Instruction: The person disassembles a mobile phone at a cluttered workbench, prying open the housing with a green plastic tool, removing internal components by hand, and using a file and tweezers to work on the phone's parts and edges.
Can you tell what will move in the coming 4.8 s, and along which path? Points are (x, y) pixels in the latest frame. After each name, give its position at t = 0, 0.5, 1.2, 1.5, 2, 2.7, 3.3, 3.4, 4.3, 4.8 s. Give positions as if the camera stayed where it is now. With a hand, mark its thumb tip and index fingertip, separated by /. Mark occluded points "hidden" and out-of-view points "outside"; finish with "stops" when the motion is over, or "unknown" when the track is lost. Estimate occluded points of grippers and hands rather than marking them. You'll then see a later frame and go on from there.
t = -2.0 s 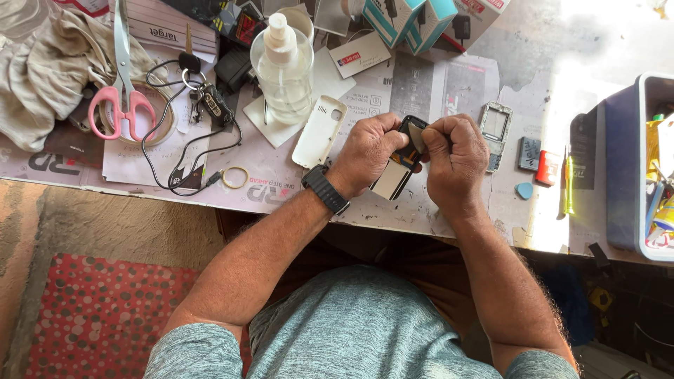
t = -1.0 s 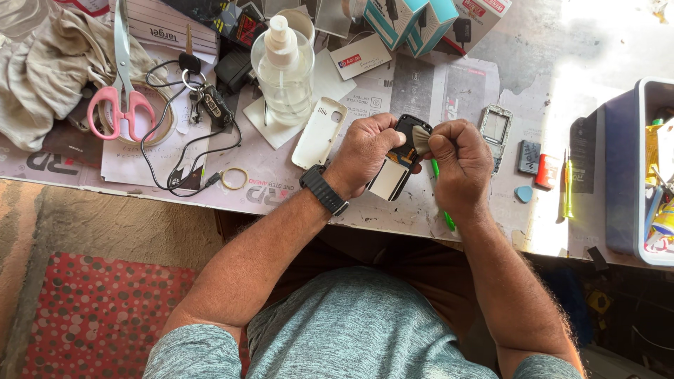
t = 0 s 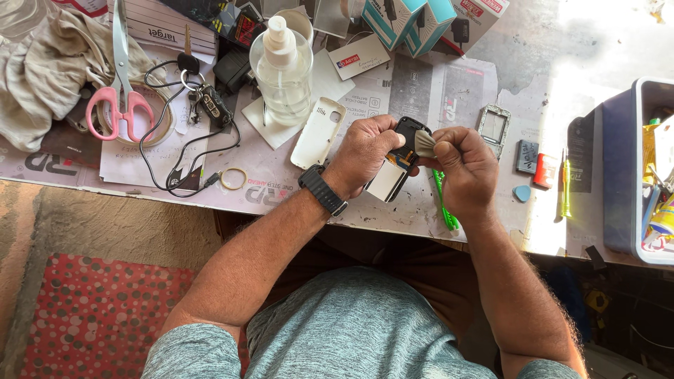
small folded grey wipe: (424, 143) (431, 143) (486, 148) hidden hidden hidden hidden hidden hidden hidden
left hand: (402, 138)/(414, 138) (401, 136)/(414, 138) (396, 138)/(406, 139) (399, 140)/(410, 140) (398, 129)/(410, 135) (400, 132)/(410, 138) (403, 133)/(414, 139) (402, 133)/(413, 139) (401, 128)/(415, 132) (400, 134)/(415, 124)
right hand: (441, 143)/(435, 144) (454, 140)/(447, 141) (500, 137)/(487, 143) (510, 134)/(498, 160) (494, 139)/(491, 169) (462, 153)/(471, 176) (461, 159)/(478, 182) (459, 161)/(477, 182) unknown

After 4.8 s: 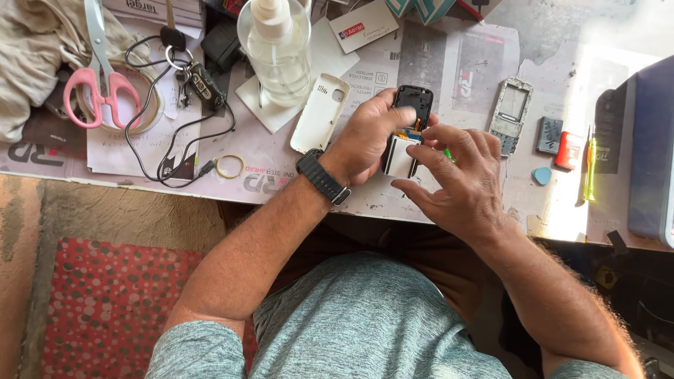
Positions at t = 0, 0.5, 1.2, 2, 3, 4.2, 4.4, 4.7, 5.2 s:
opened black phone body with attached screen: (406, 132) (412, 135) (408, 140) (407, 142) (408, 138) (401, 138) (399, 140) (397, 145) (398, 156)
green utility knife: (448, 156) (448, 156) (448, 156) (448, 156) (448, 156) (448, 156) (448, 156) (460, 164) (553, 159)
left hand: (407, 113)/(424, 102) (406, 96)/(430, 113) (392, 86)/(431, 115) (390, 88)/(431, 116) (393, 89)/(432, 116) (404, 115)/(423, 110) (401, 123)/(421, 113) (400, 125)/(419, 114) (402, 140)/(422, 128)
right hand: (398, 185)/(413, 154) (419, 175)/(429, 162) (421, 124)/(427, 109) (423, 138)/(435, 109) (415, 146)/(439, 117) (486, 141)/(502, 134) (466, 177)/(482, 150) (448, 186)/(447, 150) (493, 161)/(498, 155)

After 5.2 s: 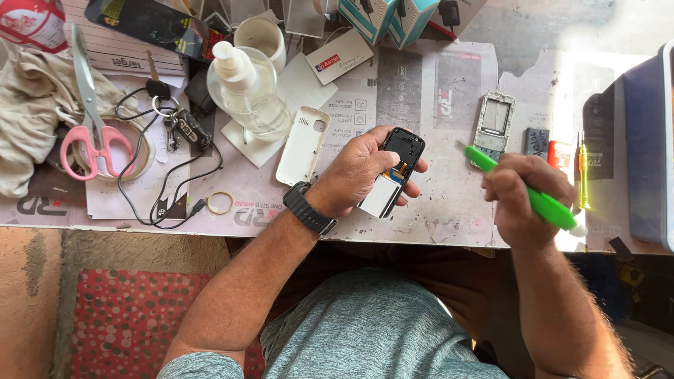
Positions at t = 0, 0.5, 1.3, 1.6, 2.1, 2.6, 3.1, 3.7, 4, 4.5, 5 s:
opened black phone body with attached screen: (392, 173) (392, 180) (392, 183) (392, 179) (391, 176) (390, 175) (396, 186) (397, 187) (397, 189) (397, 185) (367, 173)
green utility knife: (520, 187) (489, 189) (495, 176) (498, 184) (481, 195) (478, 188) (497, 178) (494, 171) (494, 163) (503, 161) (456, 196)
left hand: (394, 158)/(413, 143) (399, 163)/(418, 154) (397, 163)/(419, 157) (395, 159)/(414, 154) (395, 154)/(412, 153) (393, 154)/(410, 152) (404, 177)/(425, 167) (406, 177)/(425, 166) (413, 182)/(427, 173) (412, 180)/(423, 170) (371, 149)/(392, 145)
right hand: (487, 172)/(492, 165) (466, 185)/(477, 168) (487, 176)/(478, 165) (487, 179)/(481, 172) (464, 187)/(467, 179) (474, 180)/(468, 173) (473, 180)/(479, 165) (467, 174)/(473, 160) (477, 166)/(479, 153) (494, 162)/(494, 155) (437, 195)/(436, 180)

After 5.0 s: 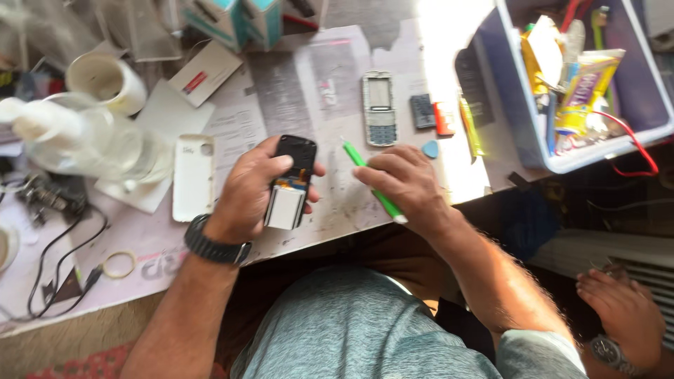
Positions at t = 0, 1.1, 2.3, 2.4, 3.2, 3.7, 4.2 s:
opened black phone body with attached screen: (290, 182) (232, 175) (195, 185) (190, 188) (211, 188) (279, 165) (313, 156)
green utility knife: (374, 181) (360, 164) stops
flat metal file: hidden hidden hidden hidden hidden (555, 46) (408, 149)
yellow and purple glue tube: (586, 89) (586, 89) (543, 77) (556, 82) (559, 99) (564, 117) hidden
left hand: (285, 158)/(307, 148) (225, 152)/(246, 136) (182, 160)/(211, 144) (177, 161)/(207, 145) (201, 164)/(226, 149) (281, 144)/(290, 135) (299, 130)/(324, 124)
right hand: (366, 182)/(359, 169) (367, 209)/(374, 200) (463, 109)/(472, 81) (476, 111)/(485, 81) (460, 99)/(479, 101) (549, 51)/(548, 38) (398, 154)/(397, 146)

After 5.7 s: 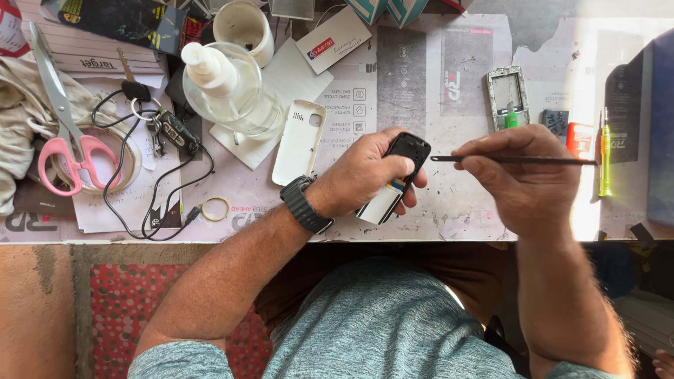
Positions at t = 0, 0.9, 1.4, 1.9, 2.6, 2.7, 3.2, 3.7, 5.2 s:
opened black phone body with attached screen: (394, 178) (394, 182) (391, 185) (389, 184) (387, 177) (387, 178) (375, 164) (376, 159) (374, 157)
flat metal file: (513, 160) (489, 150) (490, 135) (483, 123) (477, 153) (464, 139) (498, 137) (456, 169) (456, 157)
left hand: (408, 163)/(420, 158) (411, 170)/(423, 159) (411, 174)/(419, 167) (409, 174)/(419, 165) (406, 166)/(416, 155) (407, 166)/(416, 156) (381, 133)/(398, 137) (371, 123)/(396, 129) (365, 105)/(397, 129)
right hand: (469, 159)/(483, 144) (441, 148)/(458, 142) (449, 138)/(463, 132) (452, 129)/(464, 125) (439, 143)/(456, 138) (443, 135)/(458, 133) (464, 130)/(479, 125) (431, 149)/(438, 148) (437, 148)/(440, 140)

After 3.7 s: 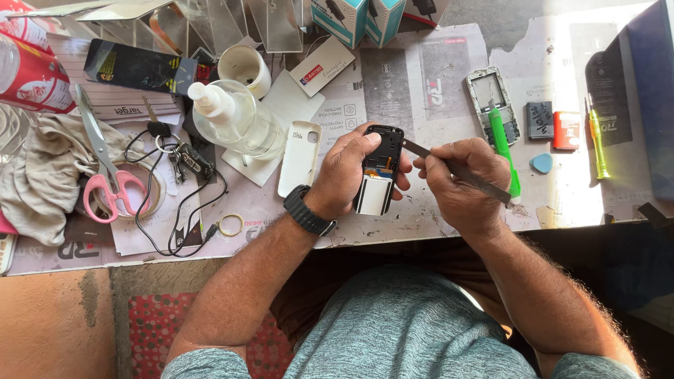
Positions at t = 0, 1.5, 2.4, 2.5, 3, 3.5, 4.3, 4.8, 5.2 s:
opened black phone body with attached screen: (379, 169) (377, 167) (384, 167) (387, 169) (397, 177) (397, 188) (400, 195) stops
flat metal file: (457, 171) (457, 159) (492, 170) (492, 169) (492, 166) (478, 155) (481, 159) (470, 146) (468, 129)
left hand: (370, 136)/(395, 140) (363, 120)/(396, 139) (366, 121)/(411, 137) (370, 123)/(414, 138) (391, 142)/(431, 144) (390, 175)/(432, 167) (410, 186)/(432, 186) (405, 191)/(427, 190) (406, 192)/(429, 185)
right hand: (431, 154)/(437, 152) (437, 153)/(439, 145) (467, 161)/(470, 152) (465, 161)/(468, 150) (455, 173)/(459, 163) (440, 166)/(442, 159) (445, 174)/(441, 167) (434, 164)/(432, 159) (426, 152)/(426, 153)

